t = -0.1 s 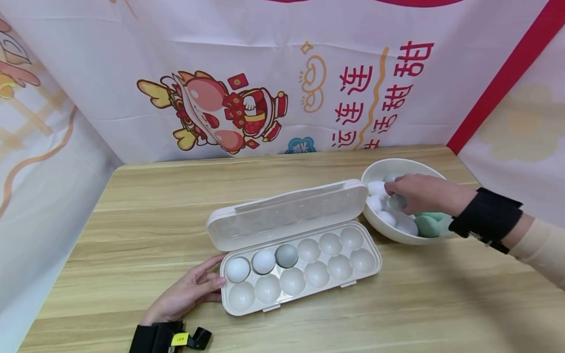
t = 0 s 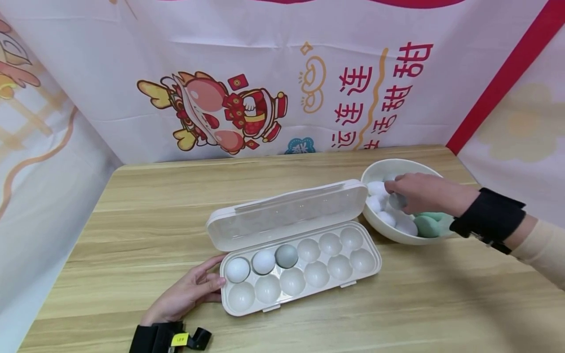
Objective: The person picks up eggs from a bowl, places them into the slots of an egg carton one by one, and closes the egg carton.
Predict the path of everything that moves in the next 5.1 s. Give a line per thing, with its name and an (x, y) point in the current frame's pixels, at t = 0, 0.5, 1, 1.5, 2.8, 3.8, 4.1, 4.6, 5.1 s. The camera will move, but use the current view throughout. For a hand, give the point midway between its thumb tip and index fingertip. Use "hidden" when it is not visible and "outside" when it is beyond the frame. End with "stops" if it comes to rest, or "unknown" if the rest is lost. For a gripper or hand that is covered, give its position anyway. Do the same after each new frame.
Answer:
grey egg: (397, 200) (390, 198) (373, 213) (345, 227) (307, 246) stops
right hand: (389, 207) (385, 207) (368, 218) (342, 231) (305, 246) (301, 247) (304, 244) (320, 238) (340, 230)

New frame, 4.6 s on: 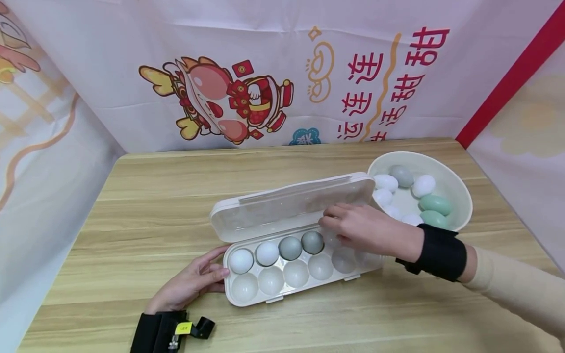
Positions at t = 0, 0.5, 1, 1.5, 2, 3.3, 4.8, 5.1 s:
right hand: (325, 231) (346, 224) (364, 215) (378, 208) (387, 197) (392, 183) (399, 185) (397, 188)

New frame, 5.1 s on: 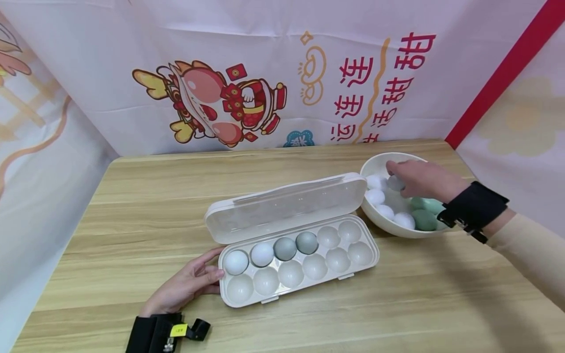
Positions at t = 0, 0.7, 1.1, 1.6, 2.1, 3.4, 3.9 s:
grey egg: (396, 182) (391, 184) (390, 186) (390, 189) (389, 193) (361, 221) (339, 232)
right hand: (389, 188) (384, 191) (383, 194) (383, 196) (383, 200) (356, 225) (336, 234)

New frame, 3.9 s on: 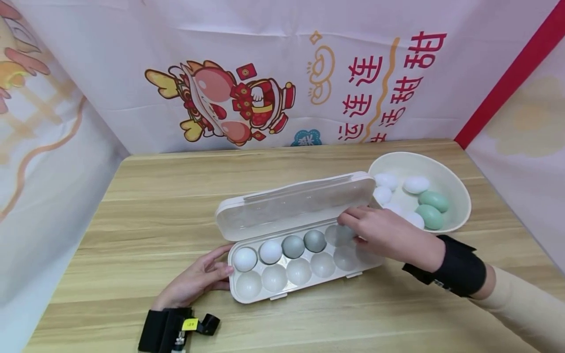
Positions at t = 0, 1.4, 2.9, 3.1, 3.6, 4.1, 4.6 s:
grey egg: (347, 230) (335, 235) stops
right hand: (343, 232) (330, 236) (359, 224) (363, 222) (375, 212) (381, 194) (381, 187)

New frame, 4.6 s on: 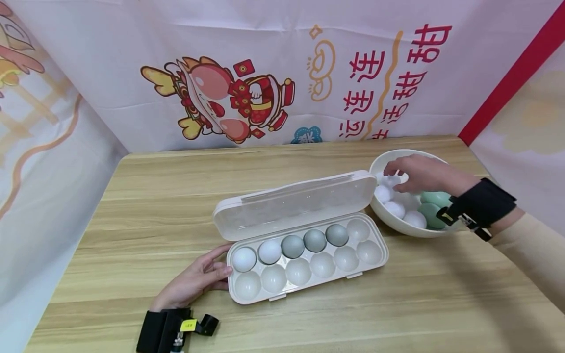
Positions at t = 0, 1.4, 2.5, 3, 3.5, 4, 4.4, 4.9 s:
white egg: (388, 180) (387, 180) (397, 176) (402, 179) (398, 190) (395, 202) (382, 206) (368, 213)
right hand: (383, 186) (380, 186) (386, 182) (388, 186) (387, 196) (382, 204) (370, 209) (358, 216)

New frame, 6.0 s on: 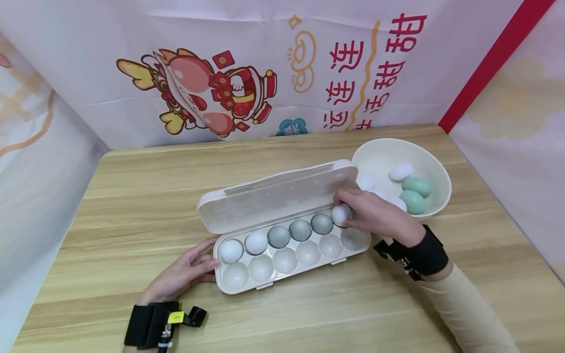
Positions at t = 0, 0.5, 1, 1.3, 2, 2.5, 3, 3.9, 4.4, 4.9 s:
right hand: (334, 216) (337, 218) (338, 217) (342, 212) (364, 195) (381, 183) (386, 172) stops

